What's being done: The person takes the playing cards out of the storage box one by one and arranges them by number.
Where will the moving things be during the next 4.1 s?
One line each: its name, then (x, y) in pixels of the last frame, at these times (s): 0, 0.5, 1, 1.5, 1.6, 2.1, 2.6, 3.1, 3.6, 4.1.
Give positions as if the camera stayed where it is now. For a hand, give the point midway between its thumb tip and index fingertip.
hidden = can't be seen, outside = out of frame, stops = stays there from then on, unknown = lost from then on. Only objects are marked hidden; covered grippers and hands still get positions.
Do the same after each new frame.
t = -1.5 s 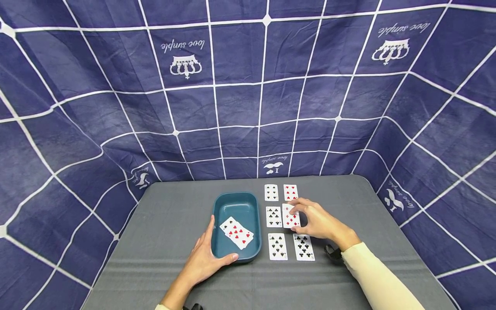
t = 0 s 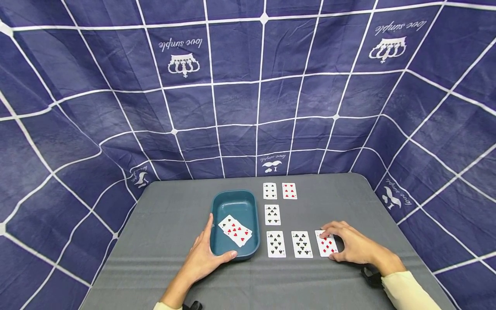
right hand: (324, 252) (324, 252) (323, 251) (319, 245) (317, 243) (301, 234) (277, 230) (249, 225) (228, 225) (225, 237)

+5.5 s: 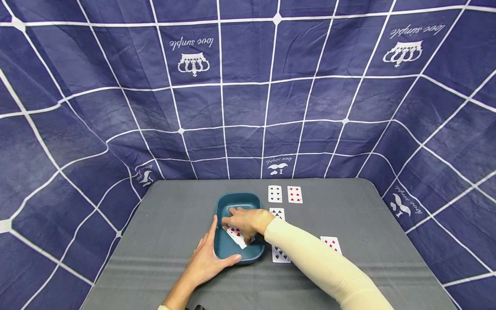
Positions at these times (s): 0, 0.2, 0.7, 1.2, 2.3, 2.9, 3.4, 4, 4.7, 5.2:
seven of hearts card: (241, 233) (241, 233) (240, 231) (240, 227) (249, 207) (262, 207) (278, 211) (296, 217) (303, 219) (302, 219)
right hand: (233, 242) (232, 242) (234, 237) (231, 228) (241, 208) (255, 210) (272, 215) (289, 220) (296, 225) (296, 224)

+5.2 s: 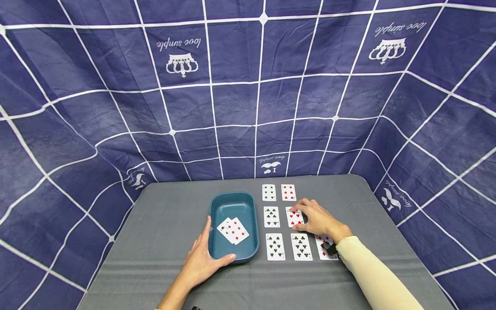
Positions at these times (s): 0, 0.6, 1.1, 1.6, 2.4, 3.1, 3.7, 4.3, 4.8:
right hand: (290, 222) (288, 222) (286, 218) (274, 214) (234, 222) (224, 236) stops

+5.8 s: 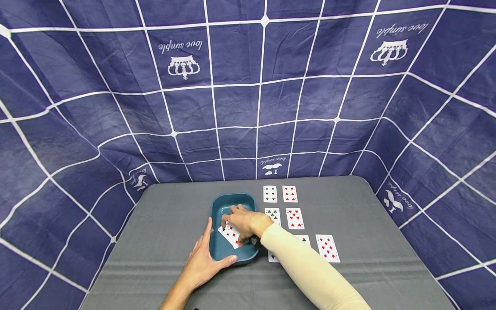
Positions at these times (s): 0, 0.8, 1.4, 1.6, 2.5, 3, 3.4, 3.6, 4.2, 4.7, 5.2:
six of diamonds card: (234, 234) (233, 234) (233, 231) (236, 224) (252, 210) (267, 204) (280, 201) (285, 197) (300, 193) (307, 192) (308, 193)
right hand: (227, 241) (226, 242) (226, 234) (227, 228) (247, 216) (263, 208) (276, 202) (282, 200) (298, 197) (306, 196) (307, 198)

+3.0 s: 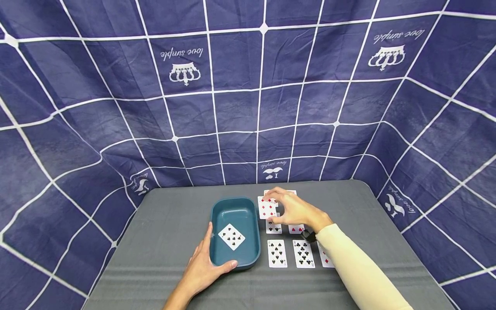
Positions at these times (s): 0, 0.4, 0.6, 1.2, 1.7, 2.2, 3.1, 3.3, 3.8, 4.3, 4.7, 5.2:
six of diamonds card: (267, 208) (280, 204) (285, 201) (301, 197) (307, 196) (309, 197) stops
right hand: (264, 212) (276, 206) (283, 204) (299, 201) (306, 200) (308, 202) (309, 203) (309, 202) (301, 198) (281, 201) (260, 208) (238, 222)

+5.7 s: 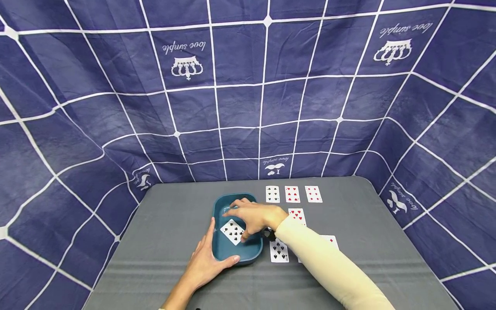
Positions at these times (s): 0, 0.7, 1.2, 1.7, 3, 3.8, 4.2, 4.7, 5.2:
seven of spades card: (233, 232) (233, 232) (234, 233) (235, 233) (242, 223) (252, 218) (263, 213) (278, 209) (293, 207)
right hand: (228, 231) (227, 241) (228, 242) (229, 241) (233, 228) (245, 224) (255, 221) (272, 217) (289, 215)

